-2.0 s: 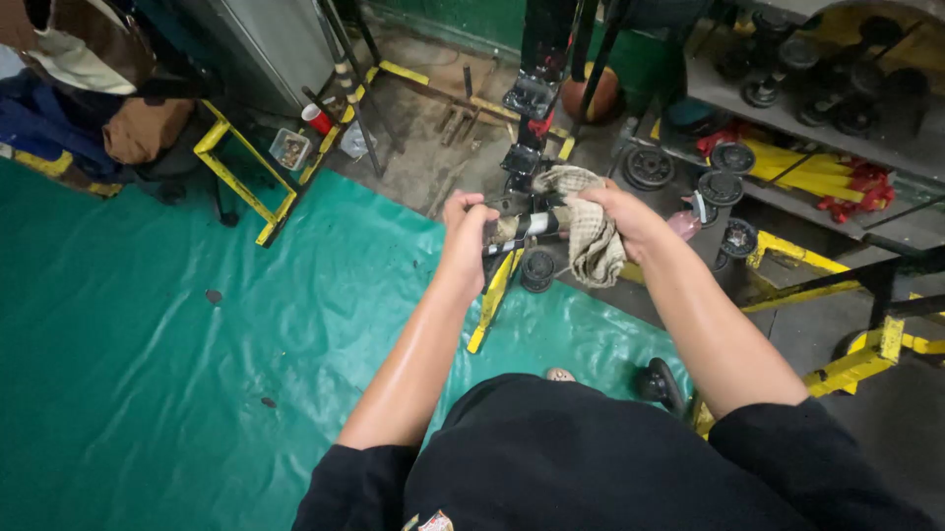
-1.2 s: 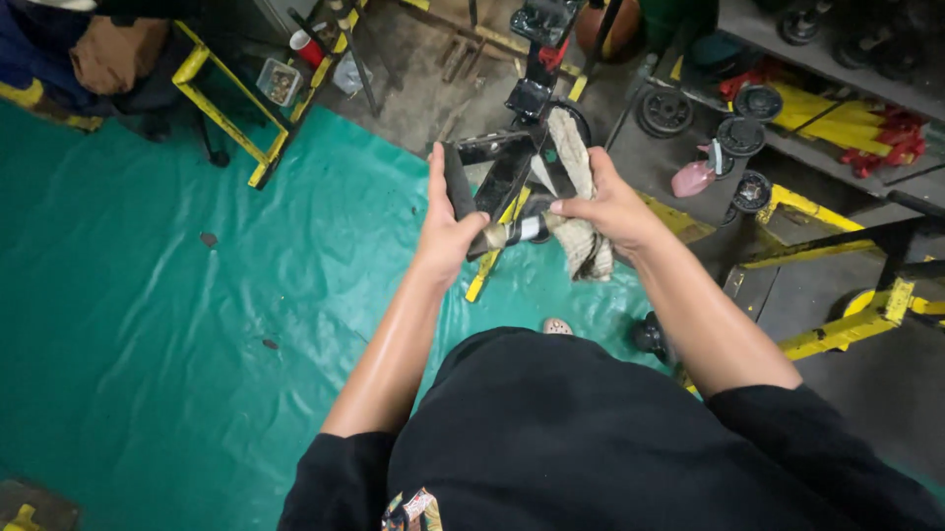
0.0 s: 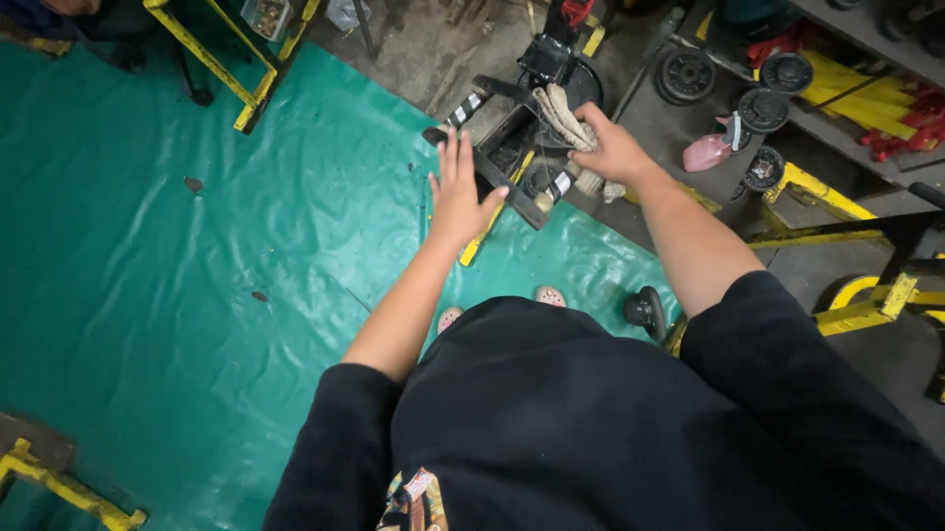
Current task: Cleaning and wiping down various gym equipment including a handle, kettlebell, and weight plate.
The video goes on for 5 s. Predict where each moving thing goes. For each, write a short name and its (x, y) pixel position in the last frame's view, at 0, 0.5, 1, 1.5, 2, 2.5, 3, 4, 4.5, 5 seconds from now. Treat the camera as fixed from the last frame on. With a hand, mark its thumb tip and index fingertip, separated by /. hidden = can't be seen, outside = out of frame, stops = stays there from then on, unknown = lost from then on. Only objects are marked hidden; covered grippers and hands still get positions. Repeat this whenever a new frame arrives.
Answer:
black metal double-grip handle: (502, 150) (500, 135) (509, 126) (515, 122) (518, 125) (513, 121) (515, 125) (512, 127) (522, 139) (516, 143)
beige cleaning cloth: (564, 125) (548, 104) (527, 152) (566, 166) (622, 86) (582, 138) (603, 101) (534, 136) (546, 164) (577, 199)
left hand: (506, 194)/(462, 131) (514, 180)/(478, 124) (495, 185)/(482, 127) (525, 171)/(522, 135) (529, 178)/(521, 149) (528, 178)/(487, 114) (523, 182)/(491, 122) (493, 174)/(476, 124) (453, 153)/(414, 146) (408, 125)/(413, 134)
right hand: (570, 157)/(574, 123) (564, 147)/(549, 119) (538, 208)/(507, 184) (584, 223)/(554, 190) (624, 133)/(626, 87) (586, 204)/(561, 167) (596, 144)/(587, 107) (536, 205)/(516, 172) (548, 212)/(531, 173) (553, 220)/(549, 180)

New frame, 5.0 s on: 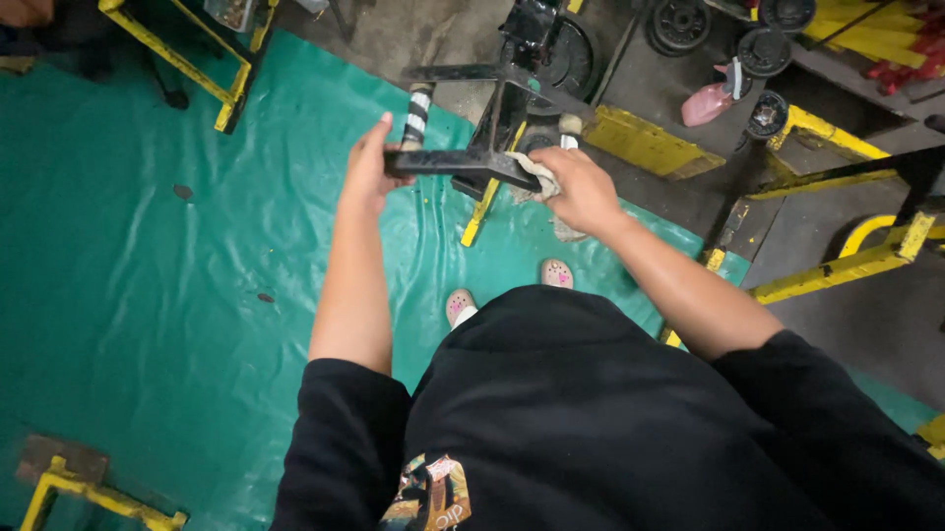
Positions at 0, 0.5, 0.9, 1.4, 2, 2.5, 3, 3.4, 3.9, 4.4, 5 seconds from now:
black metal double-grip handle: (495, 124) (427, 148) (429, 151) (442, 130) (426, 131) (437, 139) (384, 199) (517, 237) (665, 240) (675, 257) (694, 171)
beige cleaning cloth: (540, 180) (479, 168) (489, 167) (365, 203) (443, 216) (499, 215) (534, 98) (560, 96) stops
left hand: (384, 117)/(391, 126) (379, 163)/(383, 175) (385, 160)/(393, 178) (343, 146)/(411, 138) (375, 139)/(390, 161) (396, 152)/(382, 152) (311, 228)/(315, 244) (466, 234)/(457, 219) (630, 210)/(613, 217) (635, 226)/(617, 233) (658, 103)/(652, 110)
right hand: (540, 199)/(533, 158) (530, 156)/(496, 138) (545, 133)/(541, 100) (433, 228)/(405, 201) (526, 174)/(489, 151) (543, 183)/(513, 165) (521, 139)/(498, 114) (601, 157)/(590, 149) (741, 227)/(719, 236) (724, 256)/(722, 262) (718, 163)/(708, 168)

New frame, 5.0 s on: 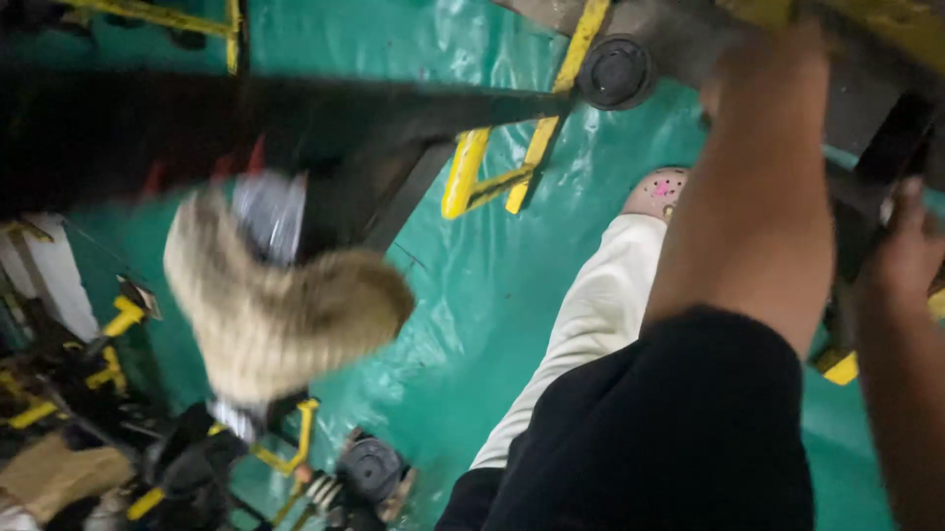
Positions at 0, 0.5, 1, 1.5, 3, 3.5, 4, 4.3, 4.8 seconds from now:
black metal double-grip handle: (856, 192) (850, 133) (844, 73) (822, 50) hidden outside hidden hidden hidden

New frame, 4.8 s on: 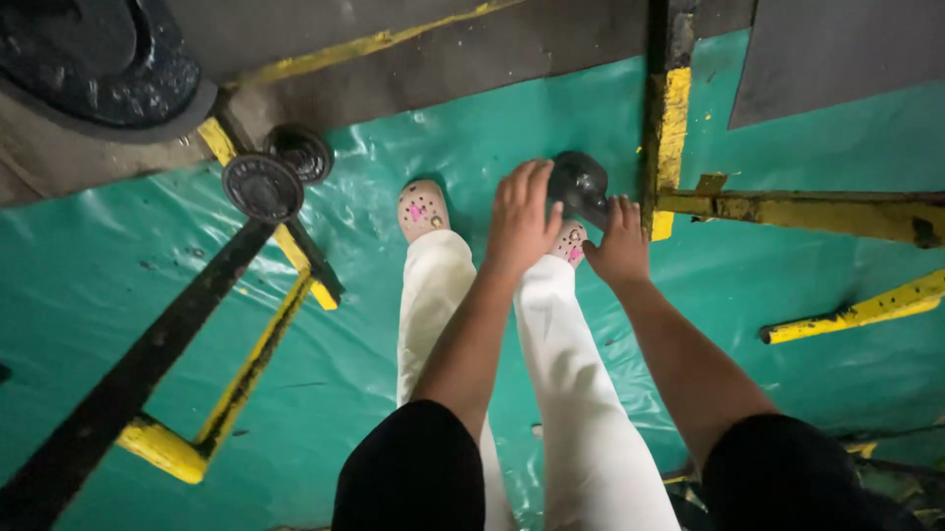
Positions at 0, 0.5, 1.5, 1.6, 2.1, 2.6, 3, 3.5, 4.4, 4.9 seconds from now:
black kettlebell: (579, 186) (590, 180) (565, 186) (567, 186) (544, 184) (533, 234) (542, 232) (582, 225) (634, 265) (478, 361)
left hand: (557, 205)/(545, 160) (608, 225)/(620, 194) (578, 222)/(574, 217) (578, 228)/(575, 223) (560, 240)/(554, 227) (564, 263)/(559, 255) (574, 308)/(563, 292) (656, 333)/(636, 302) (831, 473)/(762, 427) outside
right hand: (586, 244)/(616, 194) (606, 223)/(611, 194) (581, 236)/(583, 227) (582, 239)/(583, 231) (564, 253)/(565, 232) (570, 275)/(563, 266) (592, 291)/(584, 276) (686, 331)/(681, 299) (889, 478)/(874, 447) outside

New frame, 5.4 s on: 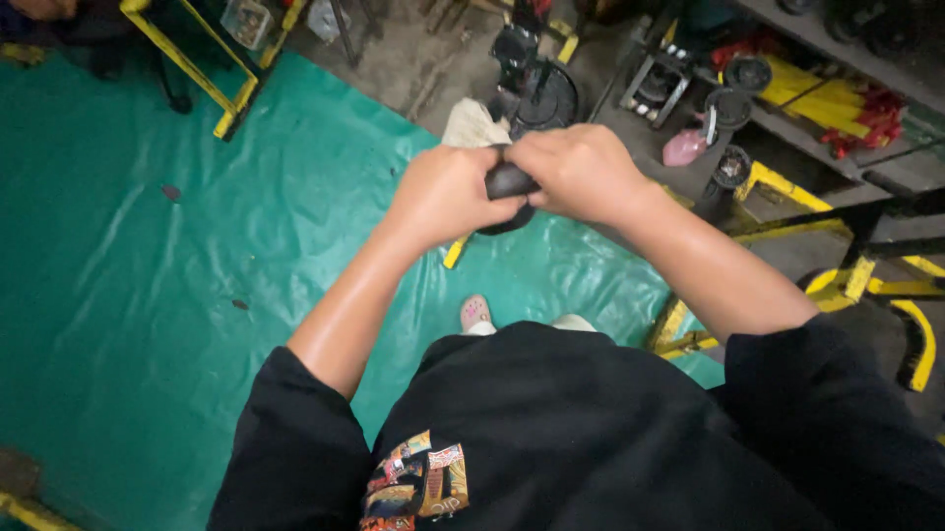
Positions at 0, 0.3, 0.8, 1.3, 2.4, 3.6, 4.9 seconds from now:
beige cleaning cloth: (472, 125) (472, 125) (472, 125) (472, 125) (559, 127) (500, 99) (500, 100)
black kettlebell: (505, 192) (508, 151) (506, 158) (514, 149) (508, 137) (519, 161) (522, 178)
left hand: (521, 206)/(495, 182) (521, 155)/(491, 135) (518, 164)/(487, 137) (517, 147)/(490, 125) (511, 146)/(474, 132) (531, 105)/(487, 34) (553, 125)/(510, 40)
right hand: (533, 203)/(520, 165) (528, 144)/(519, 113) (514, 151)/(516, 120) (546, 120)/(535, 87) (574, 107)/(567, 107) (515, 128)/(519, 77) (507, 105)/(514, 85)

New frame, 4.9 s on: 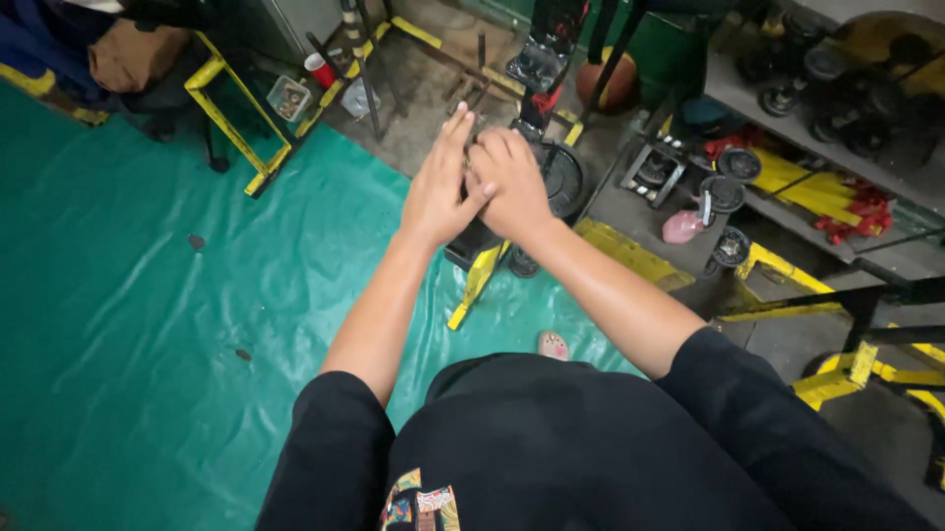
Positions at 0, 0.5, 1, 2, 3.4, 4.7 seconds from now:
beige cleaning cloth: (471, 165) (504, 188) (475, 179) (440, 137) (462, 92) (473, 136)
black kettlebell: (472, 229) (476, 203) (464, 234) (453, 202) (459, 166) (447, 160)
left hand: (499, 184)/(466, 114) (494, 189)/(471, 127) (492, 186)/(468, 123) (456, 134)/(412, 103) (459, 88)/(415, 61) (447, 104)/(408, 67)
right hand: (467, 167)/(474, 151) (498, 159)/(501, 144) (475, 184)/(476, 167) (447, 153)/(436, 125) (469, 125)/(462, 87) (471, 101)/(473, 87)

